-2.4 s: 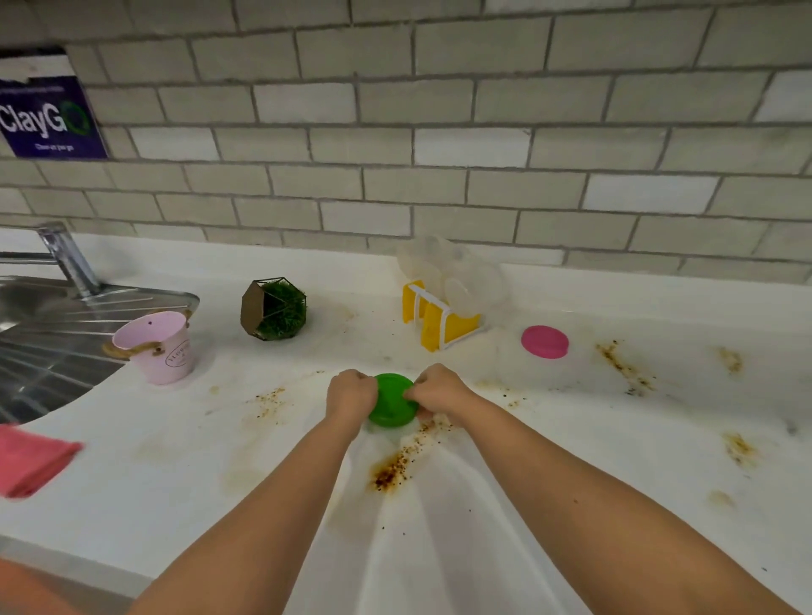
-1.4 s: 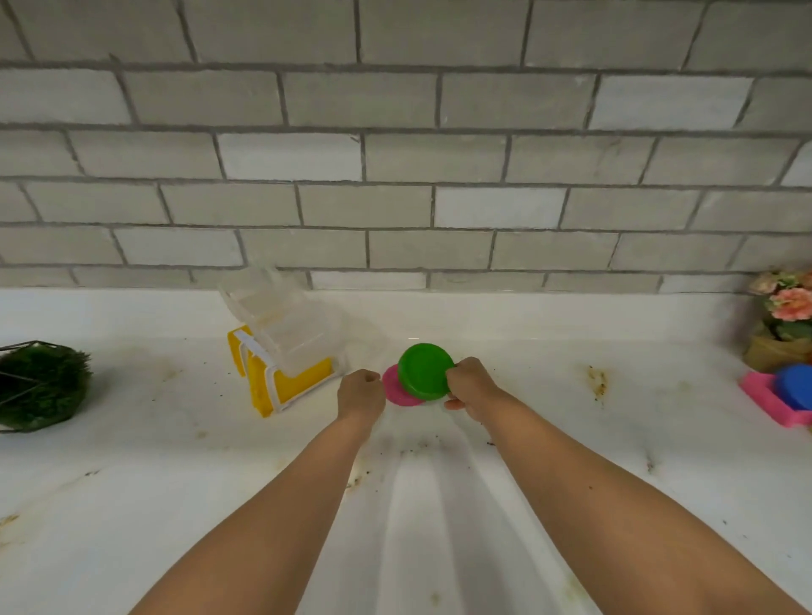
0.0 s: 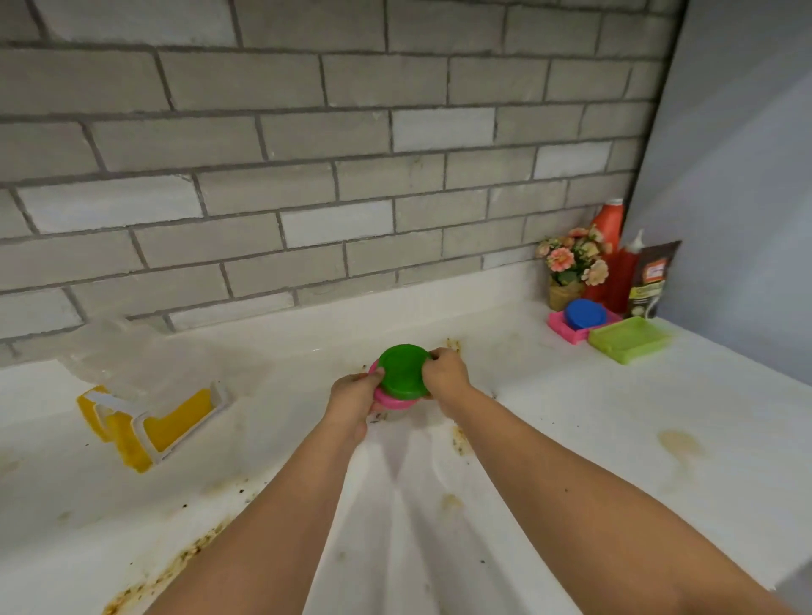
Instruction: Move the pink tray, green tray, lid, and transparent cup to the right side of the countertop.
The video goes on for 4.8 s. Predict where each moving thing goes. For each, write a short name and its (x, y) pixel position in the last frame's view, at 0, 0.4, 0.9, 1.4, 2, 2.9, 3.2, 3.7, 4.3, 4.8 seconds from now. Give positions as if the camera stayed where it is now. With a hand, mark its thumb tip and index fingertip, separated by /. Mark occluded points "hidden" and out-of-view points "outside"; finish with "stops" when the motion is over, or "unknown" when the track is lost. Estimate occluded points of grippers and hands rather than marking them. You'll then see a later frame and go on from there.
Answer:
green round lid: (405, 370) (545, 373) (659, 357) (649, 324) (632, 320) (626, 331) stops
pink round lid: (392, 393) (533, 398) (655, 385) hidden hidden hidden hidden hidden hidden hidden
left hand: (381, 372)/(380, 379) (520, 365)/(521, 373) (635, 348)/(633, 354) (629, 318)/(621, 322) (617, 319)/(597, 319) (595, 325)/(599, 318) (555, 328)/(560, 323) (405, 381)/(416, 376) (196, 429)/(209, 424) (120, 403)/(123, 404)
right hand: (430, 365)/(423, 362) (569, 368)/(561, 366) (675, 359)/(661, 355) (665, 326)/(653, 322) (648, 320)/(634, 311) (626, 308)/(616, 299) (587, 314)/(576, 308) (457, 352)/(448, 345) (278, 373)/(276, 375) (190, 360)/(216, 344)

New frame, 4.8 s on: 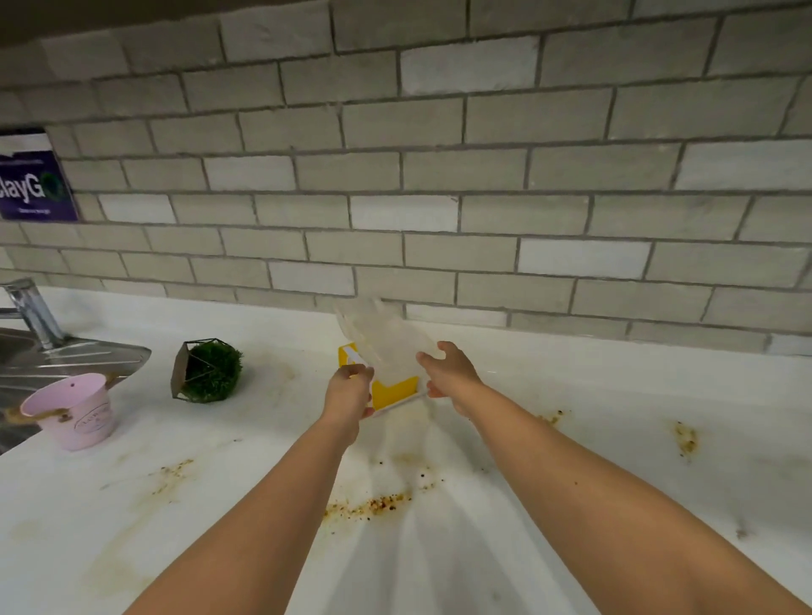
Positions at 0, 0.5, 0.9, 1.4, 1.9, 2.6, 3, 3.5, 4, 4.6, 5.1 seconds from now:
set of transparent plastic cups: (384, 340) (383, 336) (387, 330) (426, 332) (612, 370) outside outside outside outside outside outside
left hand: (369, 365)/(369, 366) (379, 344)/(371, 346) (381, 335)/(376, 342) (432, 329)/(432, 340) (637, 373)/(634, 388) outside outside unknown
right hand: (420, 350)/(438, 342) (409, 339)/(418, 352) (413, 339)/(414, 353) (459, 337)/(470, 350) (683, 392)/(691, 411) outside unknown

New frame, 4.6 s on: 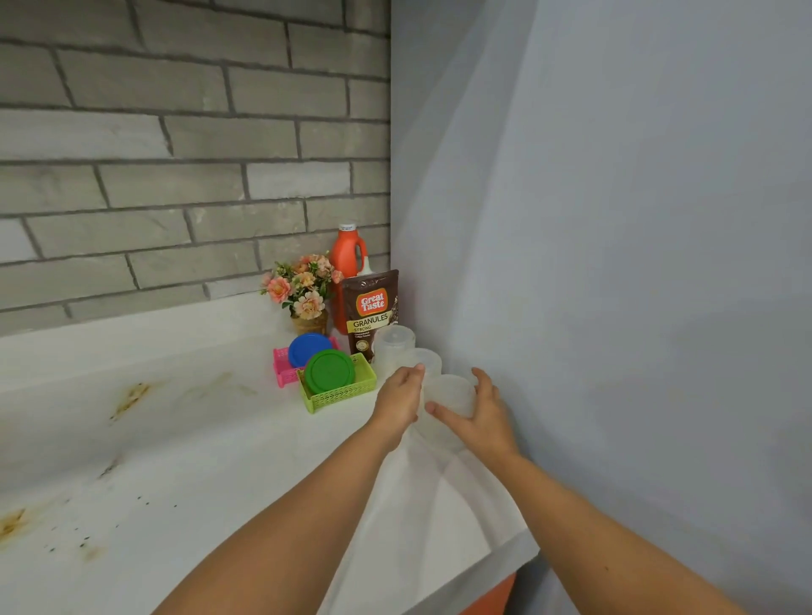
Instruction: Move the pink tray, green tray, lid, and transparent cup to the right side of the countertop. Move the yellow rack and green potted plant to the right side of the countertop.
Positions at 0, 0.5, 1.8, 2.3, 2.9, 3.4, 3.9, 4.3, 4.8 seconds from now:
yellow and white rack: outside outside outside outside outside outside outside outside (28, 398)
left hand: (418, 362)/(427, 374) (344, 366)/(353, 365) outside outside outside outside outside outside outside
right hand: (426, 405)/(472, 369) (379, 367)/(382, 352) outside outside outside outside outside outside outside/(1, 438)

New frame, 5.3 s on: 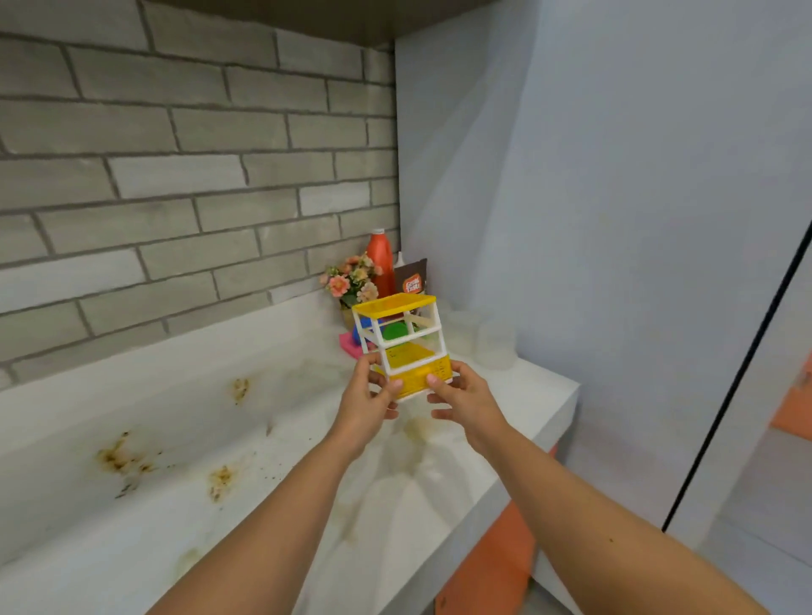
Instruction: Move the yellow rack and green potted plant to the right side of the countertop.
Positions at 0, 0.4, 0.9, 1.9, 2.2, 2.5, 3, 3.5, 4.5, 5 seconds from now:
yellow and white rack: (403, 345) (449, 342) (454, 346) stops
left hand: (399, 378)/(388, 357) (451, 372)/(443, 353) (459, 374)/(452, 360) (440, 380)/(432, 369) (374, 390)/(381, 399) (231, 450)/(242, 472) outside outside outside outside
right hand: (426, 376)/(431, 364) (474, 362)/(471, 352) (476, 357)/(477, 346) (472, 392)/(478, 394) (409, 403)/(413, 408) (293, 456)/(296, 462) outside outside outside outside

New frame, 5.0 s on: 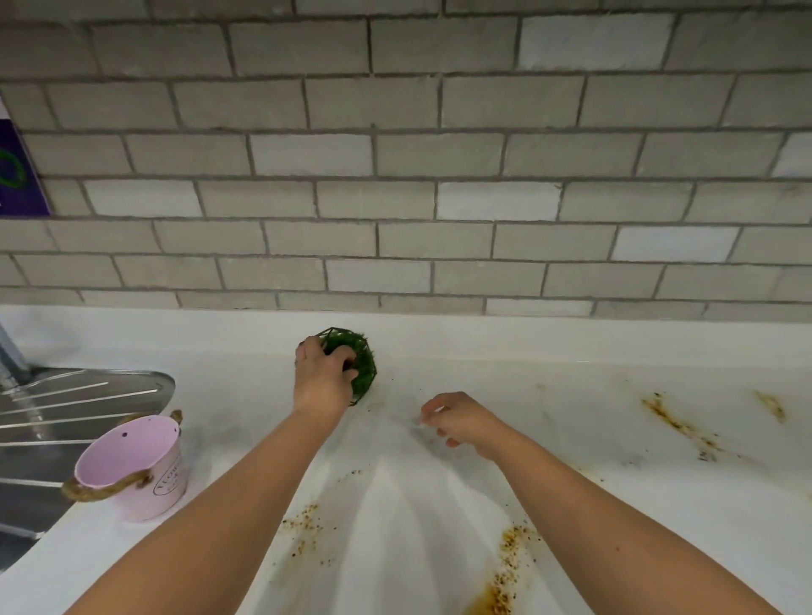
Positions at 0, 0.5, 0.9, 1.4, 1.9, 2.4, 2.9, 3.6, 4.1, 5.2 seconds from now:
green plant in wire pot: (340, 365) (481, 370) (665, 404) outside outside outside outside outside outside outside
left hand: (349, 365)/(349, 354) (473, 358)/(461, 328) (625, 380)/(606, 352) outside outside outside outside outside outside outside
right hand: (421, 413)/(419, 415) (507, 356)/(514, 350) (663, 389)/(666, 371) outside outside outside outside outside outside outside

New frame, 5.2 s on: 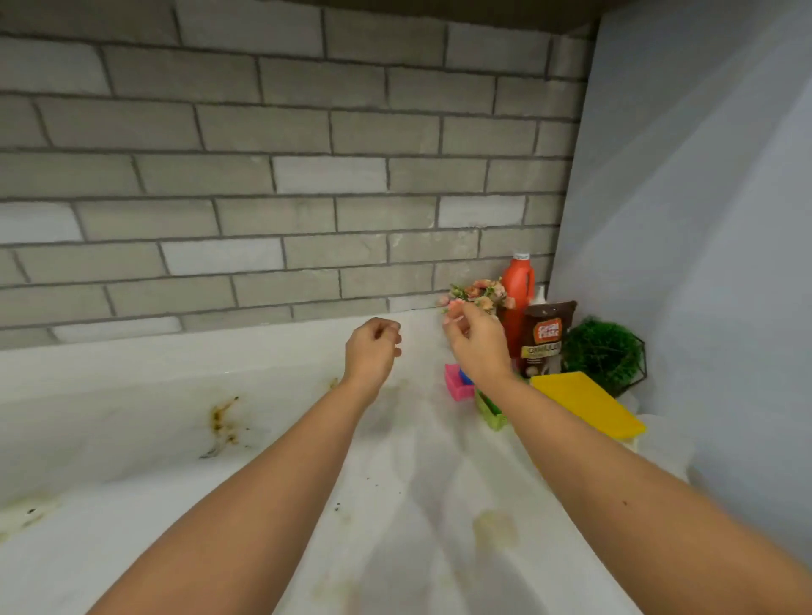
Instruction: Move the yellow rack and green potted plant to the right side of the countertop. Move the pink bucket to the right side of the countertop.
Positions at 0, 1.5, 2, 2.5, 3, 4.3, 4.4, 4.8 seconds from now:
pink bucket with rope handle: hidden outside outside outside outside outside (49, 583) (335, 547)
left hand: (392, 327)/(401, 330) outside outside outside outside (36, 453)/(97, 472) (107, 459)/(161, 476) (342, 443)/(373, 459)
right hand: (446, 320)/(447, 322) outside outside outside outside (101, 502)/(132, 479) (174, 510)/(198, 488) (404, 505)/(410, 491)

